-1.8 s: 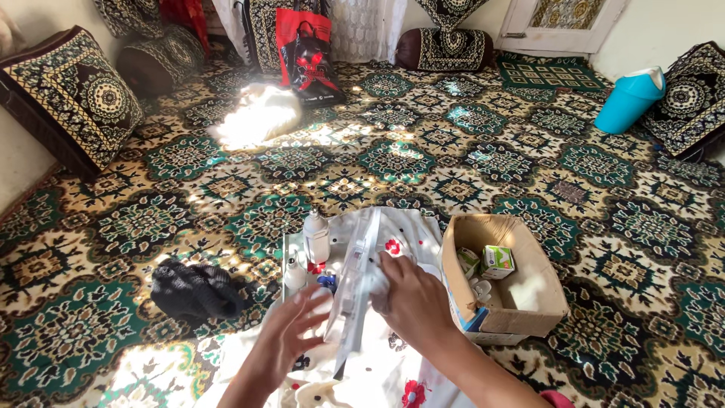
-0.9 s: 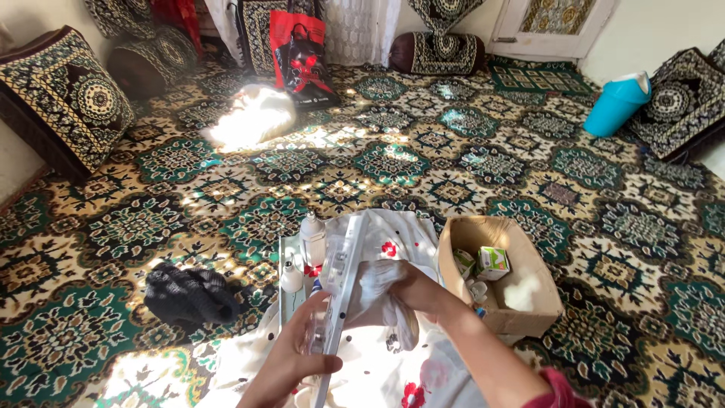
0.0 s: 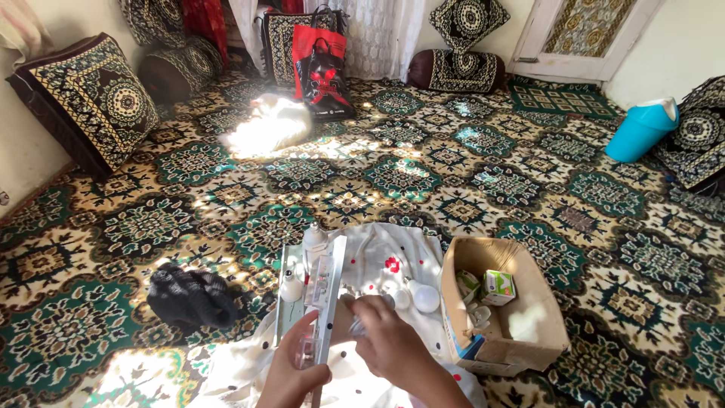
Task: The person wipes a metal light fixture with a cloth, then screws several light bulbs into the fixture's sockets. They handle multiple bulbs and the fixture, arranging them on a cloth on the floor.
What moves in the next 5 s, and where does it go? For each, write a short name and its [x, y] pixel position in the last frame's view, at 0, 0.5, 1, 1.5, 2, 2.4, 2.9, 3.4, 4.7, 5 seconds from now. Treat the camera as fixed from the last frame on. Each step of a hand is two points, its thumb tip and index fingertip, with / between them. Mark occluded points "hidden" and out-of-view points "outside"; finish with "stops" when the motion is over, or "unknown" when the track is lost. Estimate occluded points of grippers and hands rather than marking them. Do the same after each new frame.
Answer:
metal light fixture with white cone base: [331, 317] [328, 328] [354, 340] [323, 346] [303, 361] [285, 361] [304, 374] [312, 381] [343, 403] [341, 399]
small white wiping cloth: [358, 326] [385, 343] [375, 334] [381, 350] [382, 351] [408, 348] [382, 376] [389, 386] [383, 371] [377, 386]
left hand: [324, 374]/[316, 319] [316, 353]/[341, 340] [346, 362]/[363, 355] [326, 397]/[316, 343] outside/[290, 357] outside/[273, 358] outside/[298, 376] outside/[316, 384] outside [310, 406]/[343, 407]
right hand: [365, 344]/[359, 305] [385, 337]/[385, 313] [380, 365]/[364, 343] [384, 359]/[385, 332] [380, 351]/[379, 332] [411, 336]/[410, 321] [380, 348]/[379, 341] [398, 348]/[386, 343] [381, 363]/[378, 352] [374, 366]/[374, 353]

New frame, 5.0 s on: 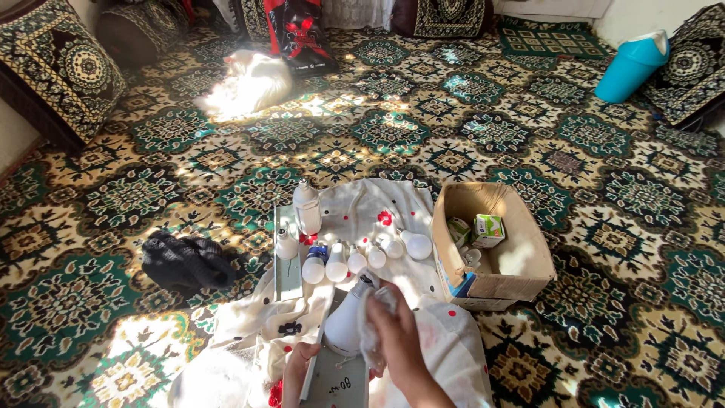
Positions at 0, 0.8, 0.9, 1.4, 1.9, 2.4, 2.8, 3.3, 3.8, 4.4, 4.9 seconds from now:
metal light fixture with white cone base: [343, 338] [282, 320] [283, 321] [284, 327] [297, 327] [325, 280] [332, 268] [329, 274] [325, 276] [334, 278] [341, 263]
small white wiping cloth: [375, 320] [341, 312] [341, 312] [338, 322] [344, 312] [380, 283] [390, 284] [370, 257] [367, 259] [366, 289] [374, 289]
left hand: [315, 345]/[345, 345] [286, 374]/[277, 327] [287, 374]/[277, 328] [289, 372]/[280, 336] [297, 362]/[290, 334] [324, 313]/[315, 288] [332, 301]/[323, 266] [304, 278]/[337, 279] [311, 286]/[322, 281] [312, 294]/[329, 277] [331, 312]/[342, 291]
right hand: [372, 302]/[371, 291] [340, 319]/[340, 298] [341, 315]/[342, 296] [330, 336]/[322, 301] [345, 328]/[333, 303] [387, 296]/[375, 270] [387, 286]/[380, 268] [355, 267]/[364, 236] [331, 266]/[348, 241] [345, 267]/[354, 242] [361, 263]/[370, 242]

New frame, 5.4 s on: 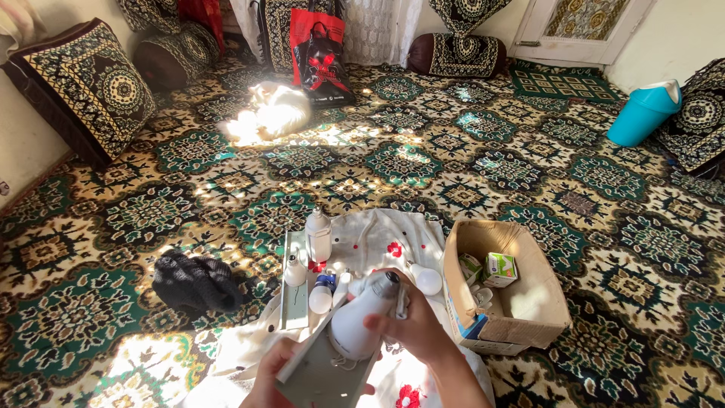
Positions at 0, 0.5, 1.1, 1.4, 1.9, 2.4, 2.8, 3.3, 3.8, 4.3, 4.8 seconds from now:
metal light fixture with white cone base: [346, 338] [342, 305] [361, 293] [345, 300] [327, 300] [326, 309] [320, 338] [337, 365] [330, 371] [324, 395] outside
small white wiping cloth: [400, 306] [384, 308] [407, 289] [369, 300] [358, 298] [362, 296] [345, 337] [386, 367] [354, 383] [422, 386] [387, 384]
left hand: [303, 347]/[350, 328] [338, 335]/[332, 299] [373, 303]/[352, 290] [348, 310]/[337, 300] [331, 312]/[321, 300] [328, 324]/[318, 309] [335, 358]/[315, 336] [351, 407]/[321, 372] outside/[320, 388] [304, 400]/[319, 384] outside/[346, 407]
right hand: [367, 320]/[368, 280] [360, 307]/[368, 283] [407, 302]/[409, 285] [377, 334]/[370, 310] [369, 322]/[352, 301] [365, 328]/[351, 307] [355, 365]/[347, 345] [386, 382]/[383, 359] [367, 406]/[358, 379] [450, 381]/[452, 364] [381, 398]/[381, 369]

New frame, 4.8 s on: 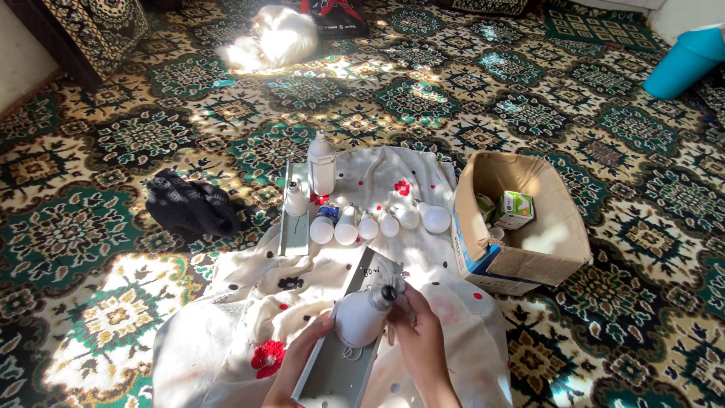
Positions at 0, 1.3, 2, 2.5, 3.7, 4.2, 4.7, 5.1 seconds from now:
metal light fixture with white cone base: [352, 329] [349, 340] [349, 319] [338, 313] [337, 333] [339, 332] [331, 324] [342, 334]
small white wiping cloth: [392, 297] [363, 309] [392, 298] [396, 304] [347, 274] [361, 254] [374, 263] [370, 267]
left hand: [327, 318]/[347, 318] [315, 360]/[336, 333] [344, 340]/[339, 311] [336, 344]/[332, 303] [303, 370]/[327, 320] [307, 372]/[326, 324] [304, 367]/[320, 318] [312, 371]/[329, 324]
right hand: [385, 309]/[386, 284] [397, 345]/[368, 322] [390, 325]/[383, 293] [403, 311]/[407, 287] [358, 280]/[343, 267] [360, 256]/[351, 245] [374, 274]/[375, 248] [375, 284]/[370, 270]

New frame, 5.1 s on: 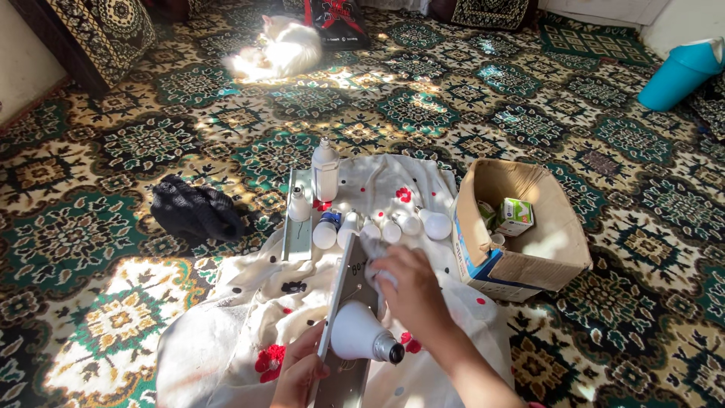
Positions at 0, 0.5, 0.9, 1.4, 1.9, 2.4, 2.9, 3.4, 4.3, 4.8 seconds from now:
metal light fixture with white cone base: [349, 331] [343, 319] [350, 327] [327, 289] [328, 268] [316, 255] [389, 273] [375, 151] [354, 190] [354, 190]
small white wiping cloth: [377, 263] [408, 277] [443, 267] [357, 313] [331, 345] hidden hidden hidden hidden hidden
open cardboard box: [519, 228] [519, 228] [519, 228] [519, 228] [519, 228] [519, 228] [519, 228] [519, 228] [519, 228] [541, 241]
left hand: [320, 367]/[336, 322] [315, 357]/[332, 312] [323, 364]/[337, 319] [313, 309]/[315, 281] [308, 284]/[323, 276] [311, 259]/[312, 242] [369, 255]/[376, 247] [321, 237]/[323, 227] [329, 266]/[335, 259] [513, 249]/[518, 222]
right hand: [382, 280]/[377, 266] [414, 269]/[416, 259] [445, 242]/[445, 240] [363, 322]/[366, 293] [342, 354]/[334, 339] [363, 366]/[364, 327] [401, 241]/[407, 231] [374, 137]/[382, 126] [488, 194]/[500, 186] [529, 249]/[532, 259]

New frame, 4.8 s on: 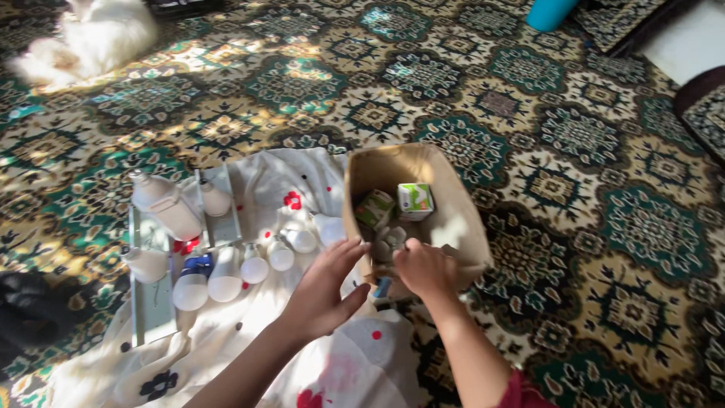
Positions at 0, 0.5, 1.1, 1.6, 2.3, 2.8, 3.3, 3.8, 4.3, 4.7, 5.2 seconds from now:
open cardboard box: [415, 215] [390, 205] [391, 194] [388, 195] [390, 193] [389, 192] [390, 190] [391, 184] [398, 179] [409, 172] [417, 301]
green and white bulb carton: [415, 201] [415, 201] [415, 201] [415, 201] [415, 201] [386, 175] [401, 185] [365, 191] stops
white folding petal bulb: [391, 240] [391, 240] [391, 240] [391, 240] [391, 240] [391, 240] [391, 240] [391, 240] [381, 219] [433, 192] [305, 387]
left hand: [365, 289]/[363, 245] [376, 242]/[367, 238] [372, 230]/[362, 227] [355, 232]/[352, 234] [362, 219]/[362, 213] [371, 216]/[368, 213] [370, 215]/[368, 213] [372, 213]/[369, 211] [374, 214]/[373, 208] [378, 209]/[379, 199] [216, 375]/[266, 334]
right hand: [397, 247]/[406, 250] [392, 250]/[395, 253] [386, 241]/[392, 246] [376, 246]/[386, 251] [380, 234]/[384, 225] [398, 187]/[389, 156] [406, 182]/[424, 167] [385, 208]/[398, 178] [393, 209]/[390, 192] [426, 210]/[441, 185] [341, 384]/[331, 314]

